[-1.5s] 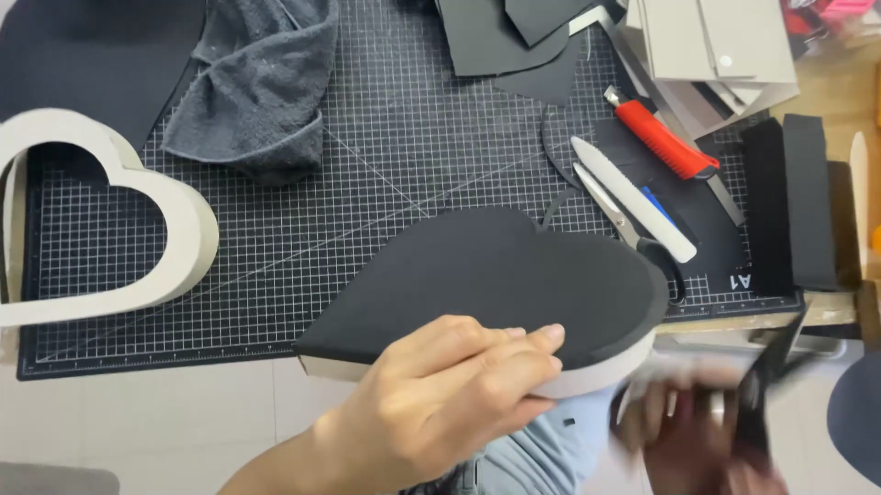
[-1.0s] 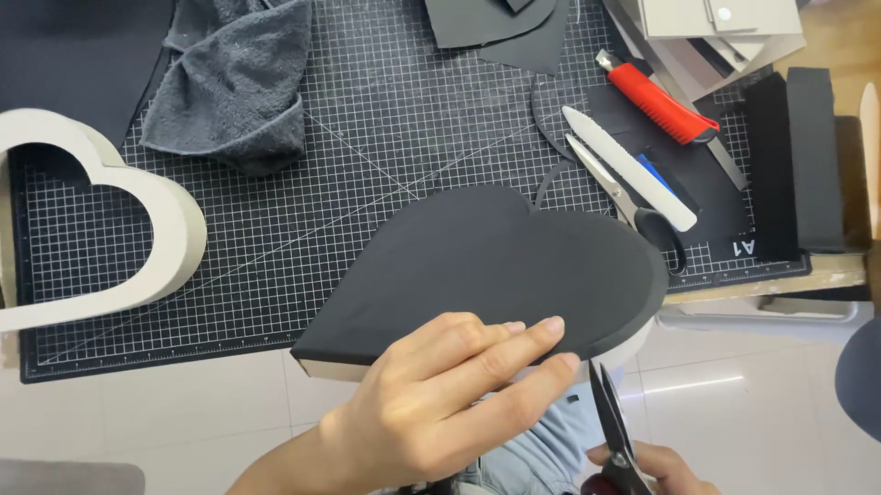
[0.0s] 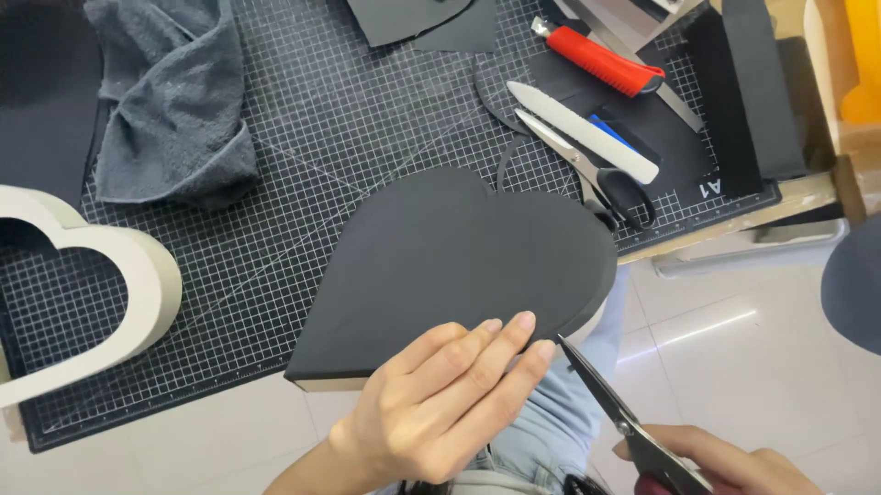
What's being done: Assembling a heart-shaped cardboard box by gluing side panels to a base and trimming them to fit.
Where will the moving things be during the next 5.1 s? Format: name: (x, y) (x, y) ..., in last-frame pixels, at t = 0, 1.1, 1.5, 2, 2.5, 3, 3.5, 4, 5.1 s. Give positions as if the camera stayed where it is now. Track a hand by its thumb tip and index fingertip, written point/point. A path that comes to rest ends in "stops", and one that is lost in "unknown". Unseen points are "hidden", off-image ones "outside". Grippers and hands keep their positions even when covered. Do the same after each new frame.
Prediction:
black-covered heart-shaped cardboard box: (461, 275) (412, 194) (361, 223) (326, 120) (278, 138) (288, 145) (296, 140) (296, 143) (303, 143)
red-handled scissors: (640, 440) (569, 224) stops
wooden glue brush: hidden outside outside (872, 6) (568, 25) outside outside outside outside
left hand: (525, 369)/(543, 349) (375, 235)/(373, 161) (288, 282)/(302, 177) (400, 147)/outside (377, 157)/outside (386, 165)/outside (402, 166)/outside (399, 165)/outside (399, 163)/outside
right hand: (617, 470)/(585, 430) outside outside unknown

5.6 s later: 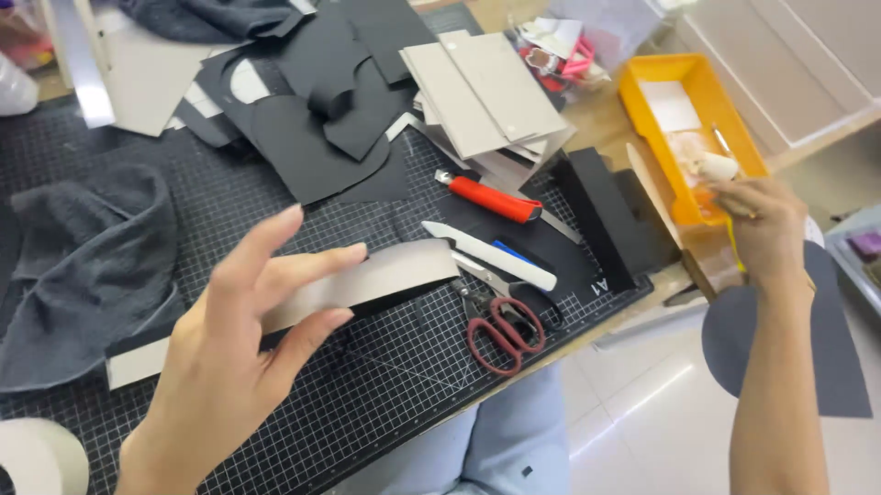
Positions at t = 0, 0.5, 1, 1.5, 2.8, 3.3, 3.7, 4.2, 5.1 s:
black-covered heart-shaped cardboard box: (296, 305) (297, 328) (316, 355) (340, 349) (324, 354) stops
left hand: (343, 311)/(297, 222) (367, 329)/(345, 307) (371, 372)/(315, 340) (140, 308)/(111, 271) (385, 413)/(341, 399) (381, 420)/(345, 399) (377, 417)/(370, 360) (360, 431)/(359, 371) (365, 419)/(362, 374)
right hand: (718, 193)/(710, 191) (623, 162)/(607, 131) (421, 341)/(411, 284) (459, 331)/(450, 277) (450, 344)/(401, 355) (428, 359)/(417, 358) (439, 360)/(463, 372) (435, 366)/(463, 367) (422, 378)/(460, 369)

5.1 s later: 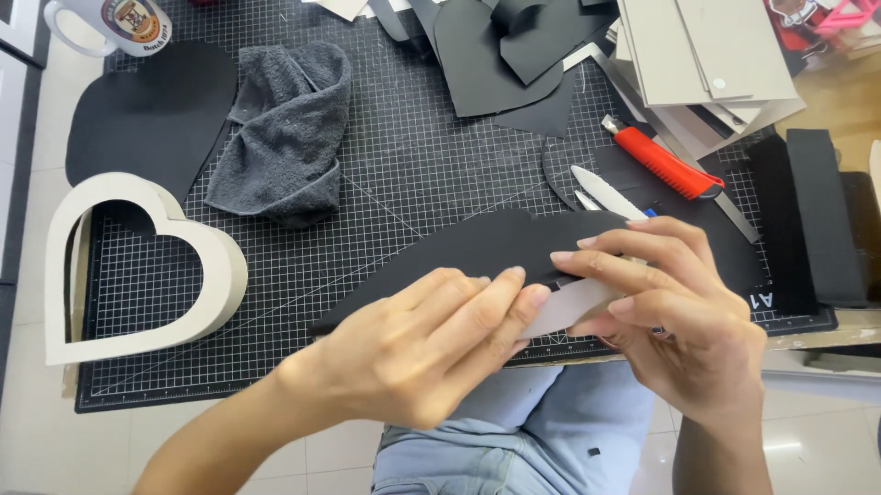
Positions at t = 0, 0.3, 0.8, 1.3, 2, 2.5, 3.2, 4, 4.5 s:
black-covered heart-shaped cardboard box: (489, 265) (489, 265) (472, 261) (463, 269) (452, 262) (449, 263) (467, 260) (496, 238) (492, 250)
white bone folder: (610, 197) (610, 197) (610, 197) (610, 197) (610, 197) (610, 197) (610, 197) (637, 217) (618, 249)
left hand: (521, 336)/(531, 292) (518, 339)/(519, 321) (503, 326)/(520, 290) (467, 348)/(500, 308) (465, 321)/(489, 291) (479, 325)/(512, 305) (483, 322)/(454, 248) (551, 318)/(522, 212) (525, 315)/(541, 235)
right hand: (579, 322)/(623, 329) (578, 324)/(630, 326) (575, 319)/(623, 323) (546, 340)/(591, 342) (547, 323)/(584, 323) (550, 313)/(593, 321) (671, 205)/(669, 192) (678, 211)/(667, 199) (724, 269)/(641, 247)

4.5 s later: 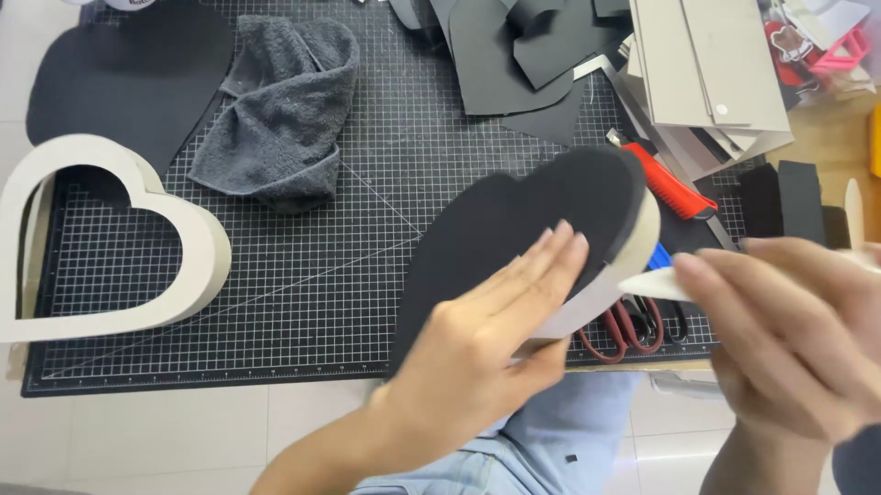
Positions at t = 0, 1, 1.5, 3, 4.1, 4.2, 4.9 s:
black-covered heart-shaped cardboard box: (523, 254) (483, 246) (484, 245) (482, 246) (483, 249) (483, 248) (491, 257)
white bone folder: (757, 275) (591, 260) (600, 263) (631, 271) (625, 269) (629, 271) (659, 279)
left hand: (549, 323)/(580, 245) (589, 287)/(574, 245) (590, 279)/(571, 249) (595, 284)/(562, 240) (600, 292)/(565, 258) (604, 297)/(561, 264) (607, 300)/(540, 262)
right hand: (767, 294)/(678, 265) (654, 265)/(654, 266) (651, 313)/(639, 296) (657, 291)/(672, 289) (665, 317)/(636, 311) (665, 329)/(634, 312) (665, 311)/(659, 319)

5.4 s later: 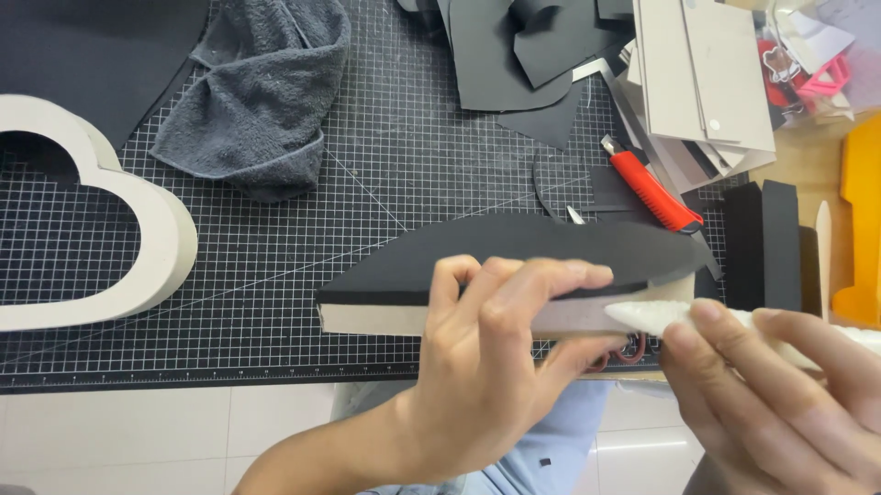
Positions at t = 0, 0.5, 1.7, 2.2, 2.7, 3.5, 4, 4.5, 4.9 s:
black-covered heart-shaped cardboard box: (509, 268) (511, 268) (554, 252) (564, 245) (578, 249) (572, 244) (571, 250) (575, 253) (584, 226)
white bone folder: (746, 327) (751, 330) (771, 362) (782, 361) (789, 365) (754, 382) (775, 360) (800, 337) (783, 314)
left hand: (628, 322)/(561, 285) (629, 327)/(562, 293) (601, 330)/(580, 295) (605, 324)/(576, 299) (618, 321)/(585, 302) (618, 315)/(589, 296) (618, 320)/(575, 294) (626, 327)/(585, 305) (553, 308)/(538, 225)
right hand: (690, 330)/(670, 342) (693, 329)/(673, 329) (683, 313)/(648, 293) (695, 303)/(652, 281) (688, 310)/(648, 296) (656, 335)/(615, 311) (687, 309)/(640, 292) (716, 279)/(671, 268) (725, 308)/(718, 280)

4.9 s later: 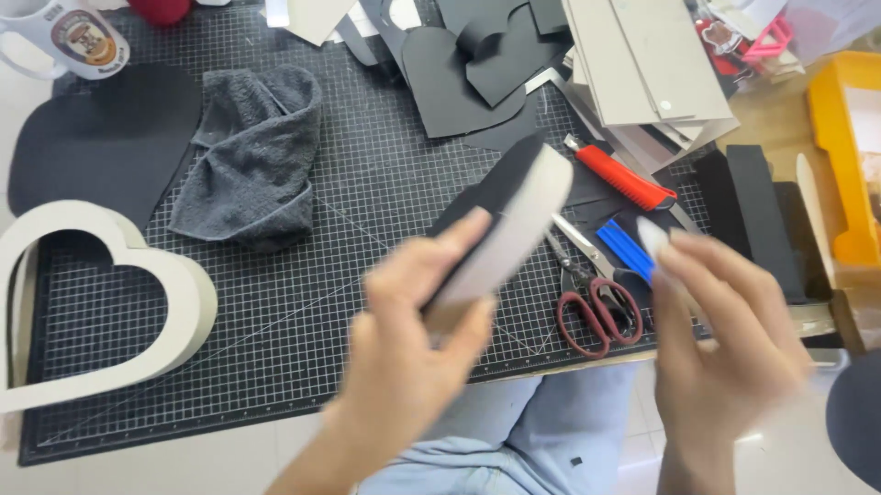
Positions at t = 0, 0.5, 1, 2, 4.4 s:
black-covered heart-shaped cardboard box: (493, 231) (379, 228) (429, 307) (442, 310) (502, 326)
white bone folder: (688, 275) (533, 250) stops
left hand: (487, 305)/(449, 238) (305, 245)/(259, 170) (463, 346)/(467, 272) (482, 364)/(463, 361) (590, 424)/(585, 407)
right hand: (652, 280)/(640, 256) (518, 222)/(521, 186) (509, 347)/(518, 287) (551, 374)/(553, 275) unknown

